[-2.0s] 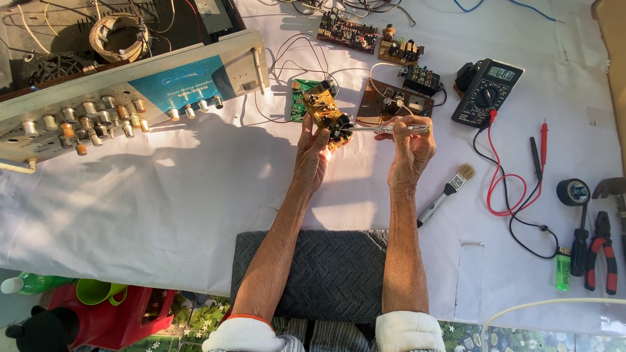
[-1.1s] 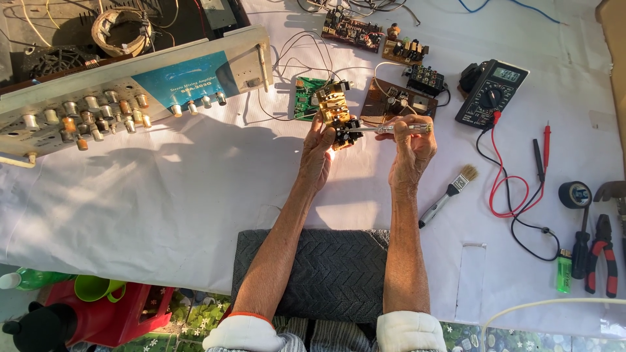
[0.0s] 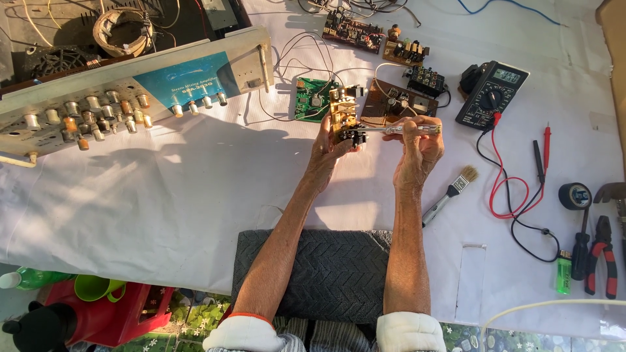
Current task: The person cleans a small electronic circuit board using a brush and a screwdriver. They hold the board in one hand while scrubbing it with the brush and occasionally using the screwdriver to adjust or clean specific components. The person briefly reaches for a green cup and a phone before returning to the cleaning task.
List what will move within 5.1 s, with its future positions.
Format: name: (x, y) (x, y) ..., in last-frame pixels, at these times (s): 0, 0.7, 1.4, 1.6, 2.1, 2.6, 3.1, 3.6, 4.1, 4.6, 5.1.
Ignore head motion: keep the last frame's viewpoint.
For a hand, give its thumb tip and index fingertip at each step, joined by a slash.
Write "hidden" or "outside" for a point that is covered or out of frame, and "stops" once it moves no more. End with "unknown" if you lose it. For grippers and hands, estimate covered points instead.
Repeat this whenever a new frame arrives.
left hand: (349, 141)/(334, 110) (354, 143)/(339, 108) (334, 131)/(333, 112) (334, 132)/(334, 111) (335, 133)/(335, 112) (339, 140)/(338, 112) (338, 143)/(340, 113) (339, 142)/(340, 112) (334, 137)/(334, 112) (332, 134)/(331, 111) (343, 139)/(336, 111)

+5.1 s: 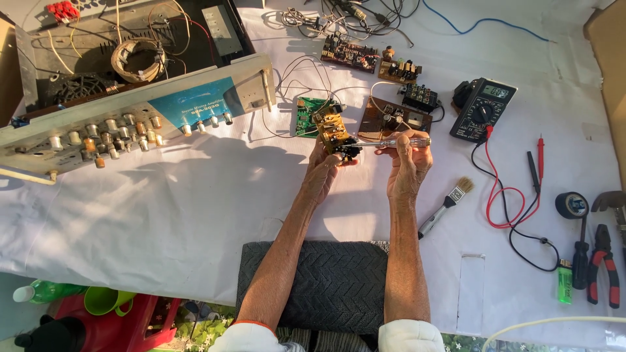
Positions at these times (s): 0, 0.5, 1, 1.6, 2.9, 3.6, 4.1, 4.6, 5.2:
small yellow circuit board: (335, 133) (335, 133) (341, 136) (345, 140) (340, 141) (338, 138) (342, 137) (350, 142) (351, 143)
left hand: (341, 154)/(333, 128) (344, 155)/(332, 125) (347, 160)/(333, 131) (349, 160)/(339, 132) (338, 155)/(341, 134) (336, 147)/(338, 133) (347, 162)/(341, 134) (347, 167)/(343, 140) (350, 166)/(349, 141)
right hand: (404, 137)/(401, 137) (411, 136)/(408, 135) (408, 136)/(406, 137) (399, 139)/(395, 140) (403, 141)/(398, 140) (403, 141)/(398, 139) (401, 141)/(395, 139) (390, 144)/(386, 143) (395, 143)/(390, 142)

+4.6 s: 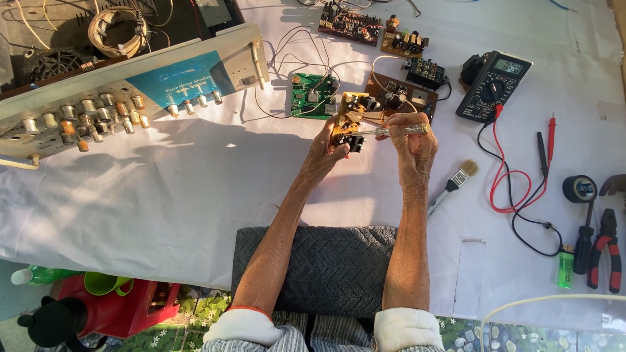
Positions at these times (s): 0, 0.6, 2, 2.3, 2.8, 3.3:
small yellow circuit board: (350, 121) (351, 122) (337, 110) (331, 109) (325, 107) (323, 113)
clear-handled screwdriver: (387, 131) (394, 131) (396, 122) (404, 125) (398, 127) (388, 129)
left hand: (346, 148)/(342, 119) (349, 147)/(348, 119) (329, 125)/(331, 104) (328, 125)/(323, 104) (325, 120)/(316, 97) (327, 125)/(313, 101)
right hand: (392, 125)/(388, 123) (398, 123)/(393, 122) (403, 119)/(404, 118) (420, 118)/(420, 121) (409, 116)/(400, 123) (392, 122)/(390, 127)

